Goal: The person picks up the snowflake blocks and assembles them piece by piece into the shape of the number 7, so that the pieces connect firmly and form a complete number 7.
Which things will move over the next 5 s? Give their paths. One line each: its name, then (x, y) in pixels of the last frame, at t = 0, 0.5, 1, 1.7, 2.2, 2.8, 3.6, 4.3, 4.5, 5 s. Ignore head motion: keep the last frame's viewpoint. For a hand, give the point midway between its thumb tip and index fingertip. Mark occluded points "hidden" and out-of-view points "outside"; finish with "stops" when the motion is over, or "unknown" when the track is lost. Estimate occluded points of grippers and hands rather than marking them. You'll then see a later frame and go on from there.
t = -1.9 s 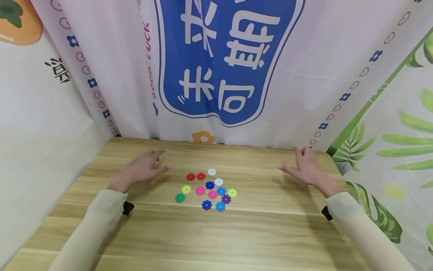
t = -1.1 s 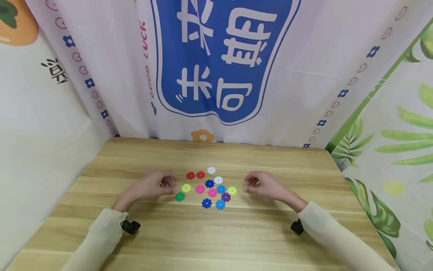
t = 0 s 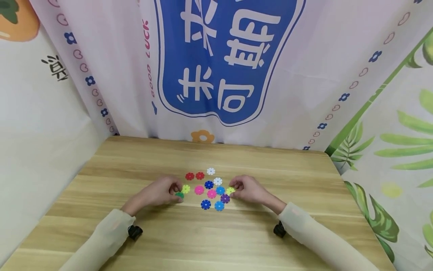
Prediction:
green snowflake block: (180, 195) (180, 194) (181, 194) (190, 188) (207, 184) (214, 183) (219, 184) stops
yellow snowflake block: (230, 190) (231, 190) (234, 190) (236, 185) (232, 183) (228, 181) stops
left hand: (176, 196) (175, 197) (176, 197) (184, 186) (199, 183) (207, 182) (212, 184) stops
right hand: (224, 192) (225, 193) (228, 193) (232, 184) (228, 183) (225, 183) stops

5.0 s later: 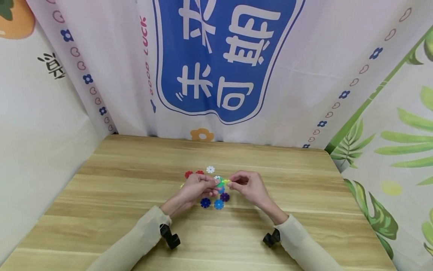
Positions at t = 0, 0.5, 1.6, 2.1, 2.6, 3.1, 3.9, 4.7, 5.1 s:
green snowflake block: (221, 183) (229, 180) (231, 179) (230, 179) (226, 182) (223, 184) (224, 186) (225, 183) (229, 180)
yellow snowflake block: (226, 181) (236, 179) (238, 179) (237, 179) (233, 182) (230, 184) (231, 187) (232, 181) (237, 181)
yellow snowflake block: (182, 186) (182, 186) (186, 186) (191, 189) (209, 183) (213, 184) (218, 185) (219, 182) (223, 180)
left hand: (213, 182) (192, 180) (182, 187) (184, 187) (200, 183) (205, 184) (209, 184) (210, 183) (206, 181)
right hand: (222, 183) (231, 181) (234, 181) (233, 181) (229, 182) (227, 184) (227, 188) (227, 182) (231, 180)

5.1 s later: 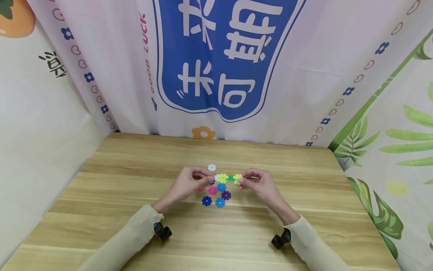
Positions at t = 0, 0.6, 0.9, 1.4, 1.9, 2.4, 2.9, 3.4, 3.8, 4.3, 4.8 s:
red snowflake block: hidden (191, 172) (191, 171) (190, 170) (188, 171) (200, 179) (211, 180) (213, 181) (213, 184) (215, 182) (219, 183)
left hand: (207, 179) (187, 174) (188, 172) (187, 173) (185, 174) (194, 176) (204, 179) (207, 181) (206, 184) (208, 180) (212, 182)
right hand: (233, 179) (237, 179) (236, 179) (235, 179) (233, 179) (233, 180) (232, 182) (231, 184) (230, 184) (230, 181) (224, 181)

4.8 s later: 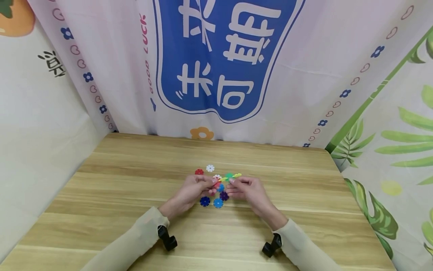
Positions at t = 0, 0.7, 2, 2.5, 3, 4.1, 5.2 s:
green snowflake block: (229, 177) (237, 174) (237, 173) (235, 173) (235, 173) (233, 173) (228, 188)
yellow snowflake block: (237, 175) (243, 172) (243, 171) (242, 171) (242, 171) (241, 171) (233, 192)
pink snowflake block: (198, 187) (198, 187) (207, 188) (213, 185) (215, 183) (215, 178) (211, 177)
left hand: (211, 182) (195, 179) (200, 185) (205, 184) (208, 186) (209, 181) (204, 175)
right hand: (223, 181) (230, 178) (230, 177) (229, 177) (229, 177) (228, 178) (230, 191)

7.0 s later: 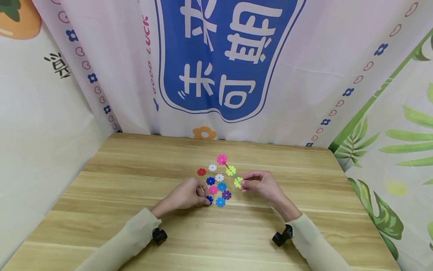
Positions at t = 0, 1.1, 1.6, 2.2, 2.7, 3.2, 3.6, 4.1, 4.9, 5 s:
pink snowflake block: (222, 160) (224, 156) (223, 157) (225, 156) (231, 155) stops
dark blue snowflake block: (209, 199) (224, 184) (225, 185) (225, 182) (230, 181) stops
red snowflake block: (202, 172) (202, 172) (202, 172) (202, 172) (202, 171) (202, 171) (202, 170) (202, 171) (215, 180) (216, 181)
left hand: (202, 200) (216, 187) (218, 188) (217, 185) (204, 176) (197, 172) (199, 171) (199, 174) (209, 178) (210, 179)

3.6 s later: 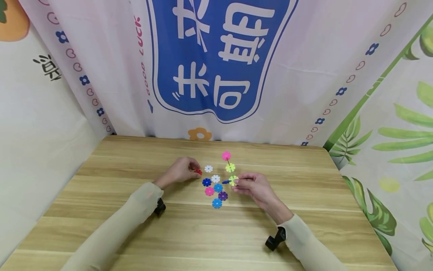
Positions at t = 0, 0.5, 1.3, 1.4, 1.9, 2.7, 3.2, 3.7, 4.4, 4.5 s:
red snowflake block: (198, 172) (198, 172) (211, 181) (212, 183) (216, 185) (217, 186) (216, 186) (217, 185) (222, 182) (223, 180)
left hand: (195, 173) (194, 175) (205, 179) (206, 180) (209, 184) (211, 184) (211, 183) (211, 182) (215, 180) (214, 179)

